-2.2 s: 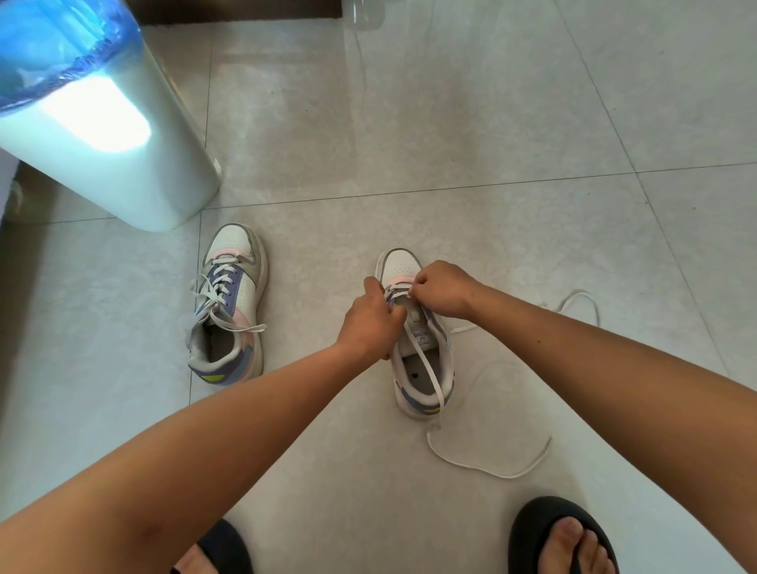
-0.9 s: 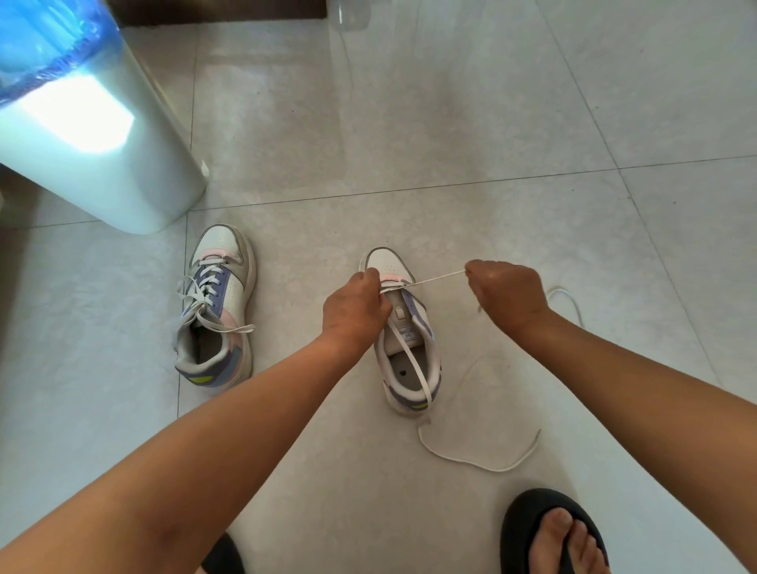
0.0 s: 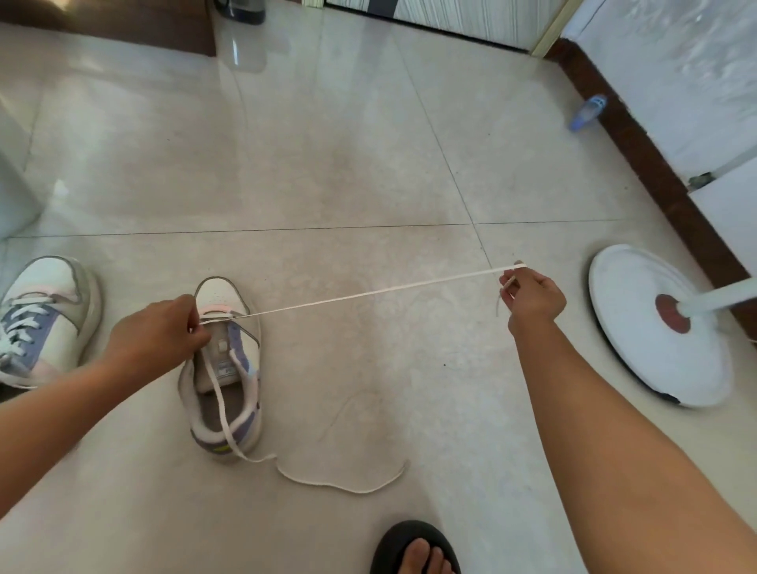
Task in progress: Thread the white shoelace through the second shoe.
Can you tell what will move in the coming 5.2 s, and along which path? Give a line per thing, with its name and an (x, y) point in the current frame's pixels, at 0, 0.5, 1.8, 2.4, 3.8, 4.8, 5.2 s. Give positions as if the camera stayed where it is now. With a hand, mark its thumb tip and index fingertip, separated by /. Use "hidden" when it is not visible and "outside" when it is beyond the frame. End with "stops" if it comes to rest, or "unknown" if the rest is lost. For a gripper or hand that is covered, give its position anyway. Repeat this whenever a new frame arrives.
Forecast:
white and purple sneaker: (222, 367) (216, 369) (236, 378) (244, 378) (254, 368) stops
white shoelace: (307, 307) (296, 339) (262, 334) (262, 333) (259, 339) (271, 336) (262, 342)
left hand: (202, 327)/(189, 329) (201, 325)/(190, 325) (229, 334)/(237, 327) (237, 335)/(242, 339) (239, 330)/(231, 332) (247, 339)/(237, 346) (230, 351)/(215, 360)
right hand: (514, 270)/(515, 270) (454, 336)/(456, 335) (260, 335)/(286, 320) (258, 334)/(288, 314) (300, 326)/(295, 341) (319, 312)/(320, 307) (307, 337)/(315, 329)

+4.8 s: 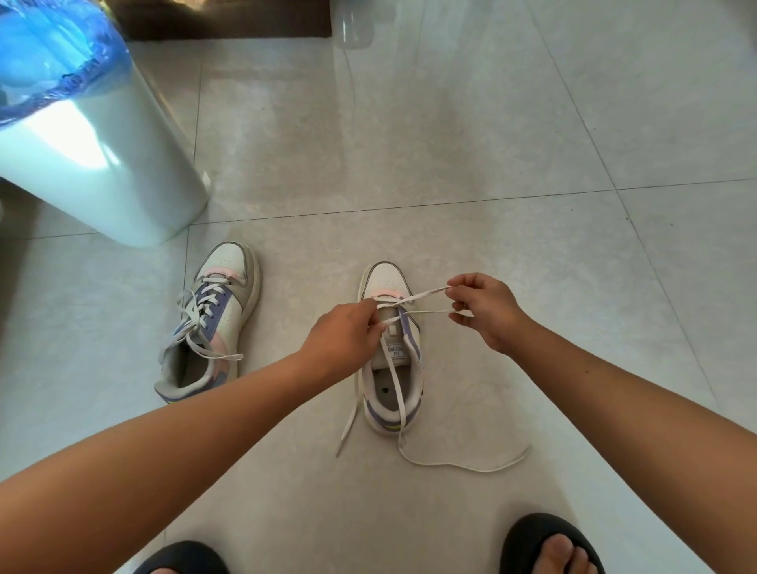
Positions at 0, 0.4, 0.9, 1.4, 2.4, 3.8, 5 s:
white and purple sneaker: (392, 349) (389, 351) (393, 352) (393, 352) (404, 336) (411, 337) (411, 347)
white shoelace: (402, 315) (394, 320) (395, 326) (395, 325) (393, 345) (412, 330) (404, 334)
left hand: (383, 317)/(373, 323) (368, 327)/(357, 336) (367, 330)/(363, 349) (365, 329)/(365, 348) (301, 462)/(289, 483) (398, 348)/(385, 356) (401, 317)/(384, 329)
right hand: (447, 292)/(448, 287) (435, 317)/(441, 309) (443, 272)/(442, 284) (462, 261)/(461, 278) (422, 309)/(434, 321) (431, 331)/(443, 336) (410, 315)/(411, 305)

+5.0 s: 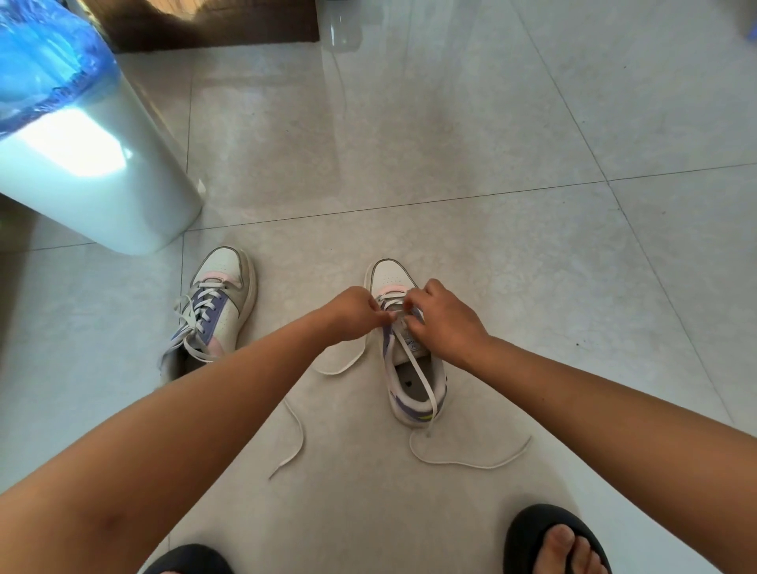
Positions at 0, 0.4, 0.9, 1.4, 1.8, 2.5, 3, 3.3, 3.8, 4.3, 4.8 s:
white shoelace: (400, 331) (397, 331) (392, 329) (396, 271) (375, 263) (391, 319) (398, 327) (398, 327) (401, 337) (410, 348) (405, 340)
left hand: (396, 315)/(379, 326) (388, 312)/(380, 314) (391, 302)/(392, 322) (277, 180)/(286, 200) (94, 106)/(105, 115) (374, 312)/(369, 305) (384, 316)/(376, 314) (384, 311)/(383, 326) (392, 309)/(388, 316) (381, 358)/(371, 354) (361, 302)/(360, 324)
right hand: (405, 312)/(406, 302) (404, 299)/(404, 293) (403, 295)/(406, 296) (425, 304)/(424, 303) (427, 304)/(424, 306) (395, 298)/(400, 299) (398, 295)/(401, 296) (404, 297)/(407, 289) (397, 316)/(402, 317) (568, 480)/(544, 470) (420, 357)/(422, 345)

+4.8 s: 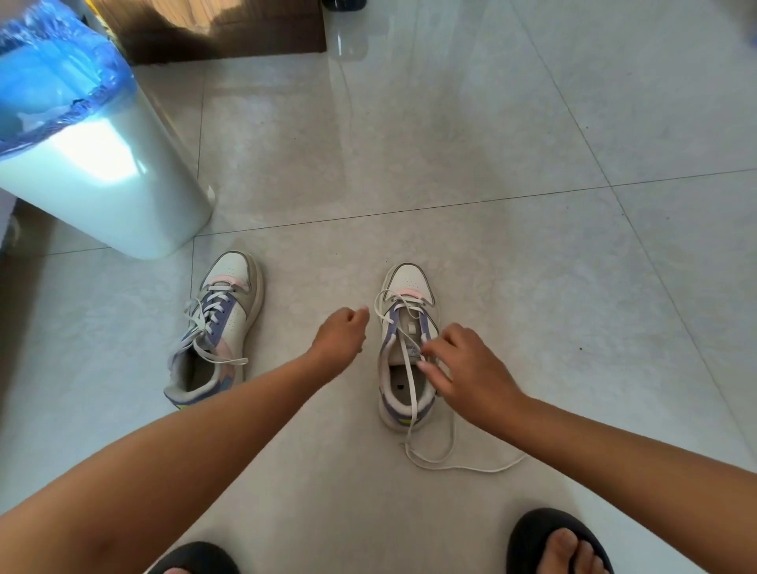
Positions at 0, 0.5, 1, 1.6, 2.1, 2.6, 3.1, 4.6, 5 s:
white and purple sneaker: (407, 346) (407, 341) (407, 338) (404, 342) (404, 342) (407, 346) (406, 345) (385, 349) (379, 352)
white shoelace: (408, 343) (405, 353) (397, 354) (406, 339) (423, 316) (462, 309) (440, 330) (444, 295) (452, 300)
left hand: (365, 306)/(364, 327) (386, 354)/(377, 361) (384, 322)/(376, 343) (363, 374)/(368, 395) (369, 339)/(361, 359) (410, 311)/(408, 318) (384, 301)/(386, 299) (388, 306)/(378, 313) (379, 304)/(371, 314)
right hand: (423, 360)/(425, 349) (414, 388)/(416, 383) (378, 422)/(390, 429) (402, 354)/(406, 370) (515, 323)/(528, 327) (552, 283)/(569, 311) (479, 317)/(477, 305) (633, 257)/(632, 275) (686, 277)/(682, 284)

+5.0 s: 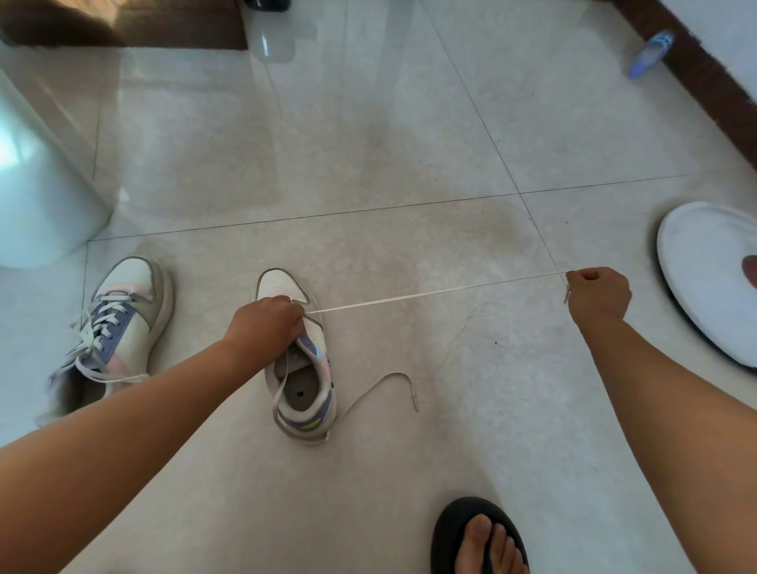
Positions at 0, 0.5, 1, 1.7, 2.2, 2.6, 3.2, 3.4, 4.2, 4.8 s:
white and purple sneaker: (299, 357) (297, 358) (297, 355) (297, 354) (307, 344) (300, 339) (300, 340) (300, 340) (305, 335) (305, 335)
white shoelace: (378, 302) (345, 327) (312, 316) (315, 315) (288, 347) (293, 354) (289, 350) (291, 344) (315, 303) (318, 299)
left hand: (299, 308)/(292, 319) (296, 300)/(295, 310) (291, 328)/(293, 328) (288, 321)/(290, 322) (248, 354)/(250, 361) (236, 473)/(243, 478) (241, 370)/(250, 384) (266, 345)/(266, 356) (300, 327)/(303, 320) (296, 338)/(299, 325)
right hand: (575, 273)/(572, 279) (431, 338)/(435, 335) (308, 319)/(319, 310) (300, 347)/(318, 325) (318, 349)/(338, 336) (322, 319)/(331, 314) (329, 322)/(327, 316) (333, 291)/(331, 294) (329, 302)/(329, 302) (332, 299)/(324, 308)

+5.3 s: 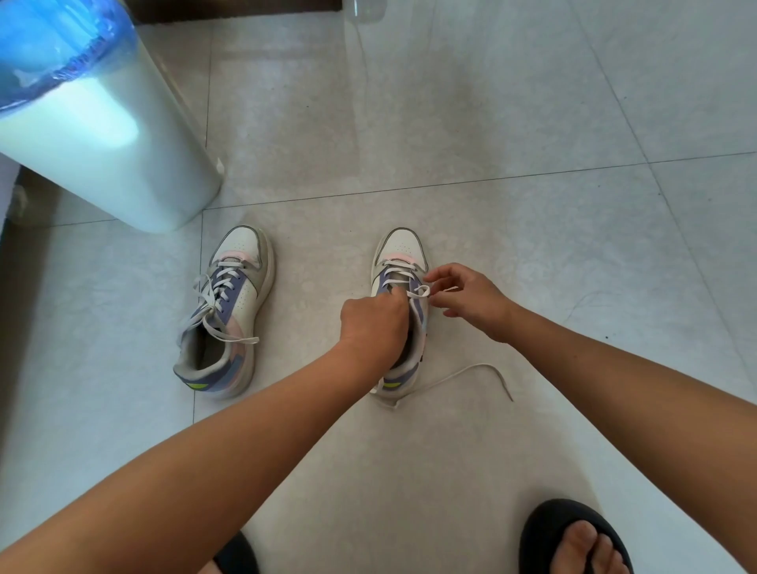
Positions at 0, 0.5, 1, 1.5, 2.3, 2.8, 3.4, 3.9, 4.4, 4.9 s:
white and purple sneaker: (400, 314) (399, 312) (400, 311) (397, 311) (403, 325) (406, 329) (411, 329) (418, 345) stops
white shoelace: (416, 291) (414, 284) (414, 285) (403, 325) (370, 303) (388, 315) (393, 302) (413, 247) (420, 273) (454, 317)
left hand: (395, 303)/(393, 295) (387, 318)/(390, 301) (398, 316)/(393, 303) (379, 389)/(370, 389) (303, 295)/(292, 305) (374, 314)/(356, 327) (389, 279)/(383, 303) (371, 240)/(359, 267) (412, 265)/(395, 293) (453, 250)/(442, 282)
right hand: (426, 299)/(423, 284) (433, 269)/(434, 281) (428, 296)/(441, 286) (405, 318)/(432, 309) (427, 325)/(435, 316) (427, 320)/(433, 317) (416, 318)/(413, 298) (430, 219)/(447, 260) (419, 203)/(393, 239) (495, 265)/(489, 287)

